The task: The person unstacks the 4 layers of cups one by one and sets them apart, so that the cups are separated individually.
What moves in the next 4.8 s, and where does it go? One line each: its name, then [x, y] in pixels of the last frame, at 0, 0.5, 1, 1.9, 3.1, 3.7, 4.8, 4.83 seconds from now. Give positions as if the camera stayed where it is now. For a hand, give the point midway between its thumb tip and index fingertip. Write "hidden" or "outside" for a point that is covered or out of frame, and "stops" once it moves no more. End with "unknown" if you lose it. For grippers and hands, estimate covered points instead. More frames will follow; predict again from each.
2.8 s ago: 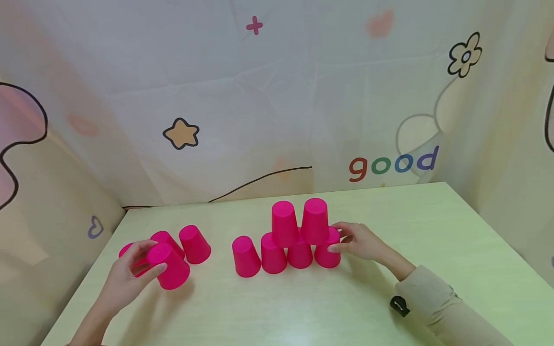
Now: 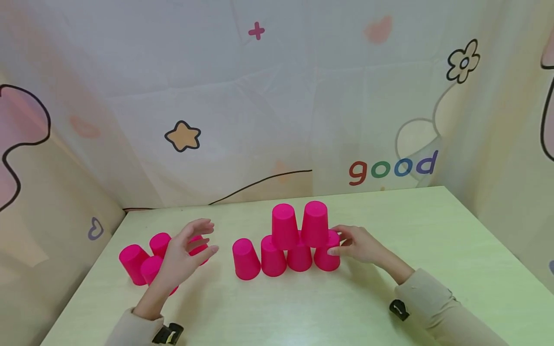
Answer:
pink plastic cup: [285, 227] [285, 227] [285, 227] [285, 225] [278, 227] [260, 228] [209, 235] [208, 236]
left hand: [222, 229] [246, 224] [262, 218] [283, 212] [281, 216] [263, 219] [215, 225] [214, 226]

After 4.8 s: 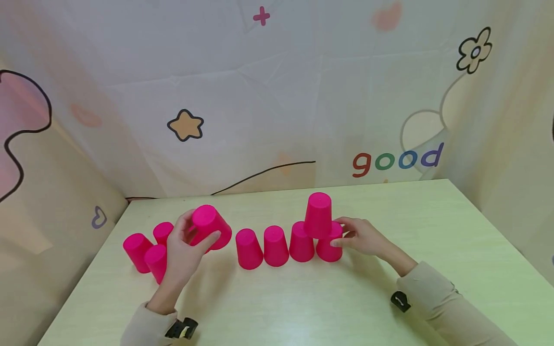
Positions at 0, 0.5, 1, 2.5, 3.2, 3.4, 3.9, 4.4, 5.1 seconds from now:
pink plastic cup: [212, 227] [201, 239] [193, 248] [194, 257] stops
left hand: [217, 217] [206, 228] [199, 235] [203, 225] [243, 213] [254, 212] [280, 210] [298, 206] [316, 206]

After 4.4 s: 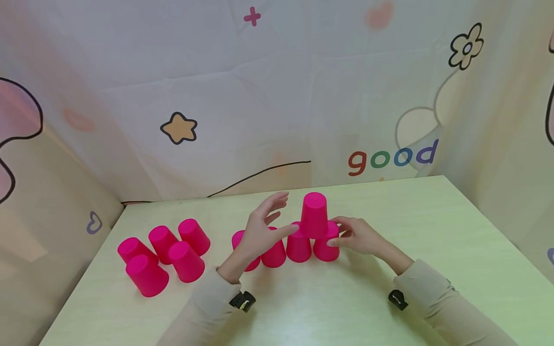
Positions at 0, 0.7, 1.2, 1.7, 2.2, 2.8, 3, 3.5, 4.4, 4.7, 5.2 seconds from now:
pink plastic cup: [314, 215] [315, 215] [315, 215] [312, 215] [304, 218] [290, 228] [281, 233] [258, 241] [223, 259] [216, 264] [194, 276]
left hand: [293, 206] [311, 206] [314, 206] [313, 206] [305, 210] [291, 219] [284, 224] [262, 230] [229, 246] [221, 251] [201, 260]

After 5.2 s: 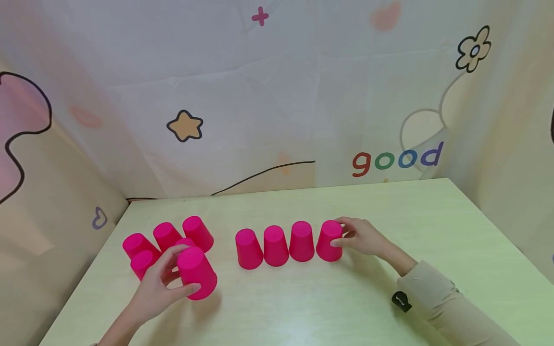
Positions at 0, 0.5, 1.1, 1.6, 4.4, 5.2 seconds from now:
pink plastic cup: [197, 273] [175, 280] [167, 283] [165, 279] stops
left hand: [205, 257] [186, 265] [176, 266] [173, 266] [247, 237] [254, 236]

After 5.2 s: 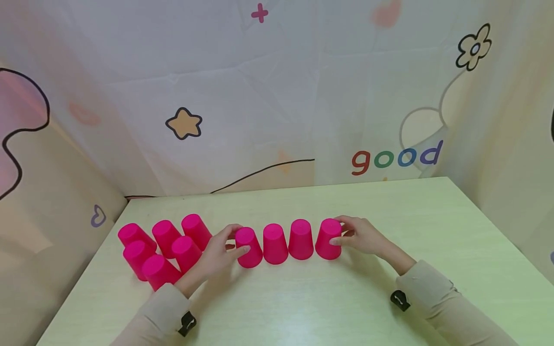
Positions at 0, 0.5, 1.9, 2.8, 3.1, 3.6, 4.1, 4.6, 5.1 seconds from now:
pink plastic cup: [248, 247] [242, 249] [189, 243] [139, 249] [119, 253] [98, 262] [99, 270] [113, 272] [117, 272]
left hand: [253, 234] [246, 235] [193, 229] [143, 232] [125, 236] [108, 241] [108, 250] [122, 251] [125, 253]

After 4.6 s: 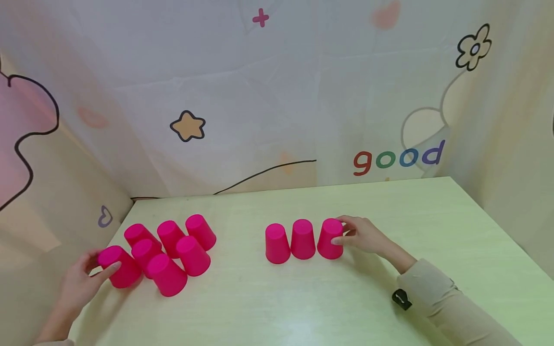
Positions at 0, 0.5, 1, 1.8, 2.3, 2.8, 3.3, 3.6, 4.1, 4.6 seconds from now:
left hand: [128, 251] [131, 253] [119, 244] [151, 225] [180, 221] [217, 225] [248, 235] [259, 237] [271, 236] [282, 233]

